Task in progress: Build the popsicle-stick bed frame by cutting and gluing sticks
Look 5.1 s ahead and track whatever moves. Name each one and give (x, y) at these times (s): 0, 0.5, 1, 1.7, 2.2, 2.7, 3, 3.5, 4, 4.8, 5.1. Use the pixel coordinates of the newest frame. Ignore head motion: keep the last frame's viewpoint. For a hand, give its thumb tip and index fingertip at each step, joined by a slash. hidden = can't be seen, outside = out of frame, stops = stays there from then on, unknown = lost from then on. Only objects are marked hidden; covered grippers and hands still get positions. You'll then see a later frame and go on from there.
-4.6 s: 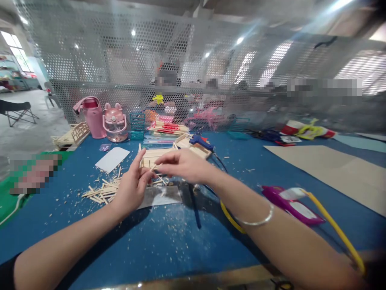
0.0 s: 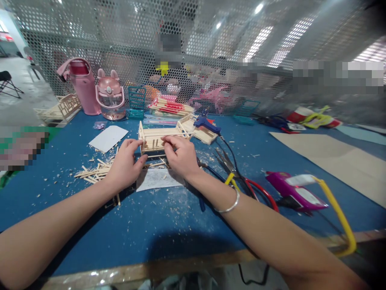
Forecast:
right hand: (167, 143)/(159, 143) (158, 142)/(155, 145) (158, 143)/(153, 144) (158, 143)/(156, 146) (158, 143)/(155, 147) (158, 143)/(155, 146) (158, 143)/(155, 147) (157, 143)/(155, 147) (163, 143)/(157, 143) (164, 144)/(154, 141) (174, 136)/(164, 133)

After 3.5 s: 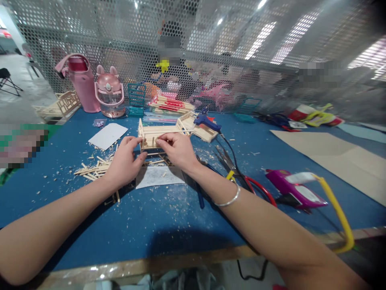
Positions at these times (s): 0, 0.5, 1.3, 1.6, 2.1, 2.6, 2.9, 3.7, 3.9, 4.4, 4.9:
scissors with red and yellow handles: (236, 174) (236, 174) (236, 174) (236, 174) (236, 174) (234, 178) (233, 176) (266, 188) (259, 186) (243, 180) (228, 154)
short thin wooden stick: hidden hidden hidden hidden hidden hidden hidden (157, 135) (154, 144) (158, 150) (152, 144)
left hand: (145, 152)/(146, 141) (145, 152)/(146, 141) (145, 152)/(145, 141) (143, 151)/(144, 139) (98, 169)/(98, 166) (87, 167)/(96, 165) (96, 160)/(96, 165) (157, 148)/(160, 125) (157, 150)/(159, 142) (163, 151)/(163, 157) (156, 144)/(150, 144)
right hand: (157, 141)/(155, 144) (162, 140)/(157, 140) (164, 141)/(154, 138) (173, 133)/(163, 130) (222, 178)/(223, 174) (234, 185)/(224, 172) (233, 182)/(232, 170) (160, 132)/(156, 130) (189, 136)/(185, 134) (236, 186)/(237, 174) (224, 169)/(216, 143)

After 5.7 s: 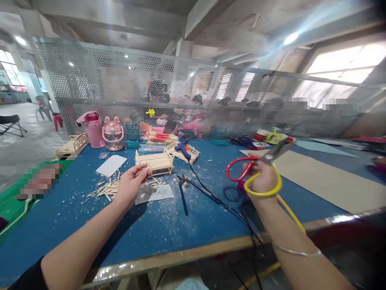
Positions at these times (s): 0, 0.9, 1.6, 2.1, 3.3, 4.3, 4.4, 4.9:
scissors with red and yellow handles: (264, 161) (169, 160) (179, 162) (184, 160) (183, 162) (169, 171) (165, 172) (162, 174)
short thin wooden stick: (148, 168) (139, 166) hidden hidden hidden (151, 175) (148, 172) (147, 173)
left hand: (150, 168)/(148, 165) (143, 169)/(143, 167) (149, 147)/(151, 150) (150, 150)/(153, 150) (153, 164)/(153, 146) (152, 175)/(151, 178) (151, 174)/(149, 176) (147, 174)/(148, 180)
right hand: (256, 160)/(245, 151) (159, 166)/(161, 159) (171, 171)/(168, 162) (173, 168)/(172, 160) (172, 170)/(170, 162) (161, 181)/(157, 171) (157, 187)/(155, 172) (153, 198)/(151, 173)

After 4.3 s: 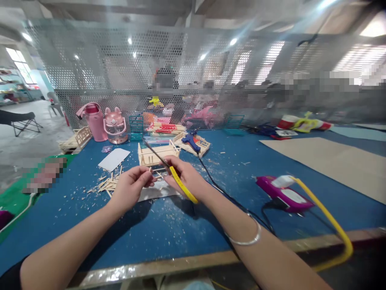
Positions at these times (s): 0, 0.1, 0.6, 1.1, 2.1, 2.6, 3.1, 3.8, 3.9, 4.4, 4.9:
scissors with red and yellow handles: (170, 169) (165, 171) (163, 173) (164, 176) (163, 171) (168, 168) (161, 173) (159, 178) (159, 178) (163, 171) (171, 157)
short thin wooden stick: (152, 172) (149, 169) (148, 170) (147, 171) (141, 168) (155, 178) (142, 165) (143, 166) (143, 166) (143, 166) (154, 159)
left hand: (152, 172)/(153, 175) (151, 171)/(151, 172) (147, 171)/(148, 177) (148, 172)/(148, 185) (146, 170)/(144, 171) (155, 182)/(156, 181) (144, 167)/(144, 164) (146, 169)/(145, 167) (145, 169)/(145, 167) (144, 168)/(144, 168) (158, 162)/(157, 160)
right hand: (163, 178)/(159, 167) (159, 185)/(157, 168) (154, 198)/(152, 169) (155, 202)/(150, 175) (152, 181)/(152, 173) (155, 181)/(157, 168) (149, 188)/(150, 170) (147, 192)/(147, 177) (146, 194)/(147, 175) (150, 184)/(152, 169) (154, 166)/(155, 157)

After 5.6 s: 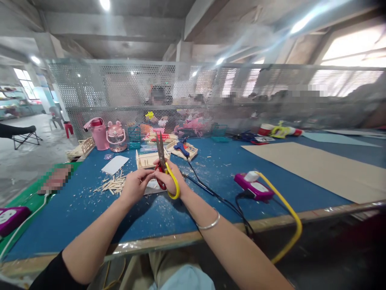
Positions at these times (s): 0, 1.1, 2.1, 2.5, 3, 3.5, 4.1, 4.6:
scissors with red and yellow handles: (165, 165) (159, 175) (160, 178) (160, 177) (161, 175) (159, 177) stops
short thin wooden stick: (154, 172) (148, 171) (148, 173) (147, 174) (147, 169) (146, 172) stops
left hand: (154, 174)/(157, 174) (149, 171)/(150, 169) (148, 173)/(149, 171) (149, 171)/(151, 170) (148, 168)/(150, 172) (149, 170)/(148, 178) (150, 169)/(151, 177) (150, 173)/(150, 176)
right hand: (154, 172)/(154, 164) (148, 193)/(152, 170) (148, 194)/(153, 173) (149, 192)/(154, 173) (151, 185)/(152, 173) (147, 195)/(150, 173) stops

